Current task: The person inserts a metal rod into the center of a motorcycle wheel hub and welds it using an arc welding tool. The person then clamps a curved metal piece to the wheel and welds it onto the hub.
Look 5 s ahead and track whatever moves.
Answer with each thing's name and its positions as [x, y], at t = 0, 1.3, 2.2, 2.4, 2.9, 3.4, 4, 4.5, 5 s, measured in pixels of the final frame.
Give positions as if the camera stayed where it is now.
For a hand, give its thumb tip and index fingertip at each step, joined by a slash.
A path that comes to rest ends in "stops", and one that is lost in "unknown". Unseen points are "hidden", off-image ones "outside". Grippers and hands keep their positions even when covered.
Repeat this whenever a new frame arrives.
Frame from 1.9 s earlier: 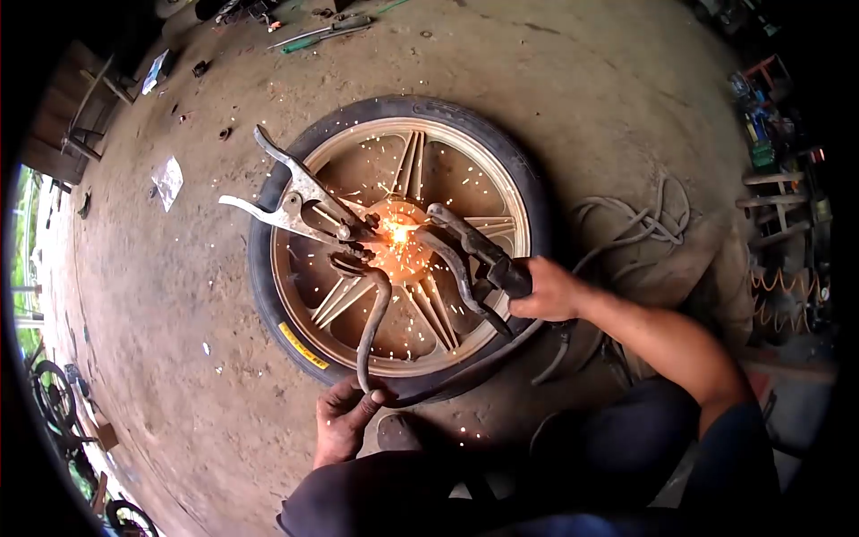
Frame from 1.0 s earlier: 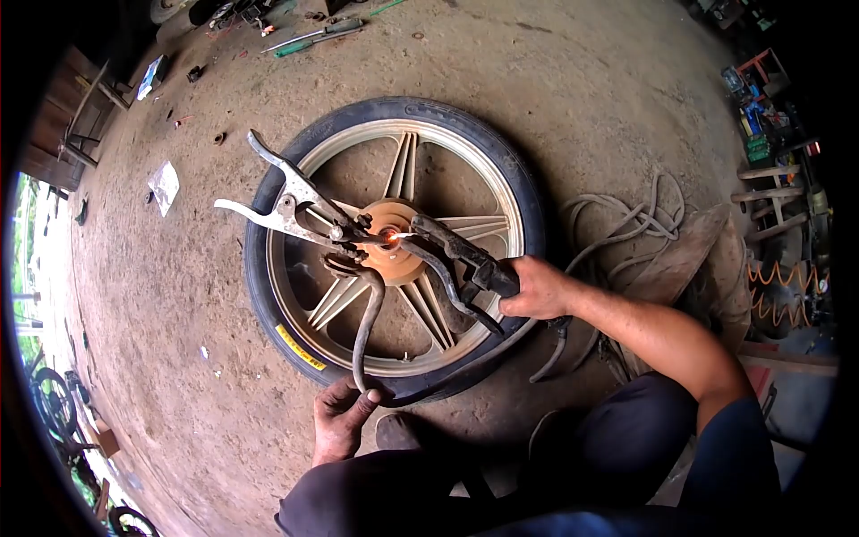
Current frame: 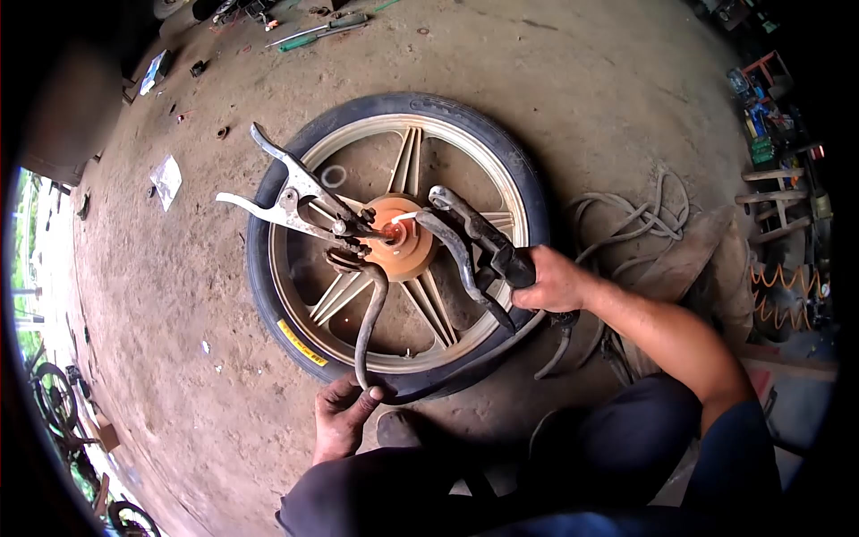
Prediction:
black welding electrode holder: [494, 246] [485, 253] [494, 253] [490, 248] [486, 255] [481, 261] [480, 259] stops
right hand: [516, 297]/[522, 285] [512, 300]/[516, 292] [509, 302]/[505, 294] [512, 301]/[513, 287] [514, 305]/[521, 290] [506, 308]/[496, 286] [509, 309]/[513, 290] [508, 306]/[515, 292] [505, 304]/[519, 295]

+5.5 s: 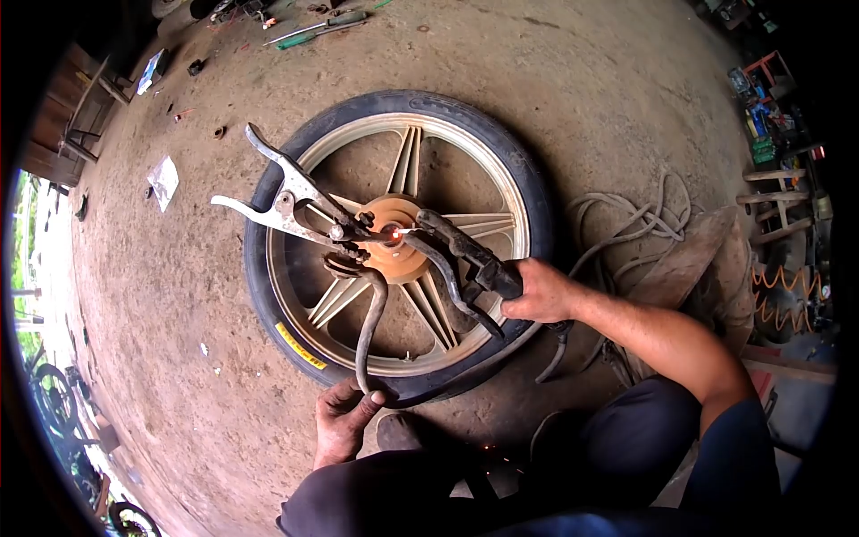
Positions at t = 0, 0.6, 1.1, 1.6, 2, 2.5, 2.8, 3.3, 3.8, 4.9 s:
black welding electrode holder: [481, 260] [482, 263] [484, 264] [481, 261] [484, 258] [496, 252] [487, 259] [479, 264] [489, 259] [484, 266]
right hand: [509, 307]/[515, 293] [509, 308]/[507, 291] [502, 305]/[493, 281] [508, 309]/[512, 293] [510, 307]/[509, 289] [516, 303]/[527, 292] [514, 307]/[521, 294] [503, 308]/[515, 296] [505, 305]/[516, 303] [501, 309]/[508, 299]

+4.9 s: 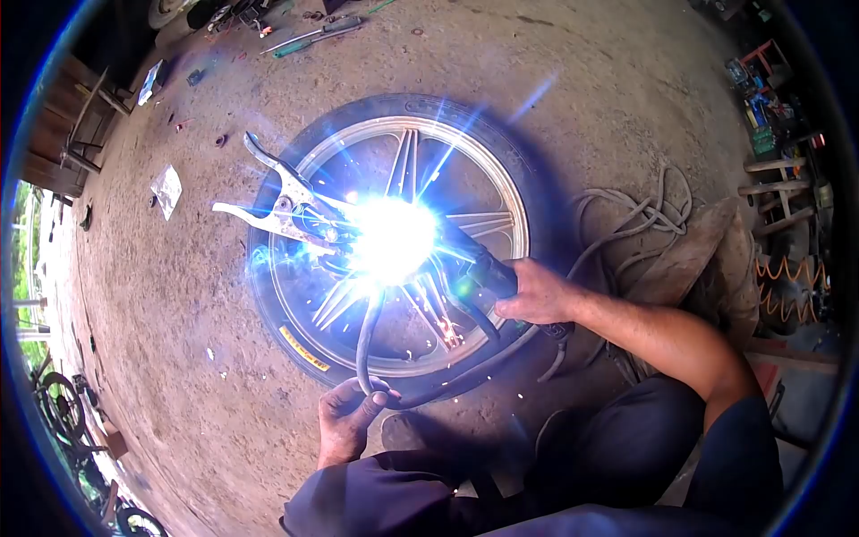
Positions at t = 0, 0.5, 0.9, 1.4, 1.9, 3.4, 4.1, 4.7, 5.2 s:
black welding electrode holder: [481, 264] [484, 260] [490, 247] [483, 254] [481, 264] [496, 249] [488, 261] [484, 269] [482, 272]
right hand: [498, 307]/[506, 297] [500, 306]/[504, 292] [507, 302]/[514, 299] [498, 305]/[516, 302] [495, 306]/[514, 304] [509, 298]/[514, 299] [500, 310]/[508, 311] stops

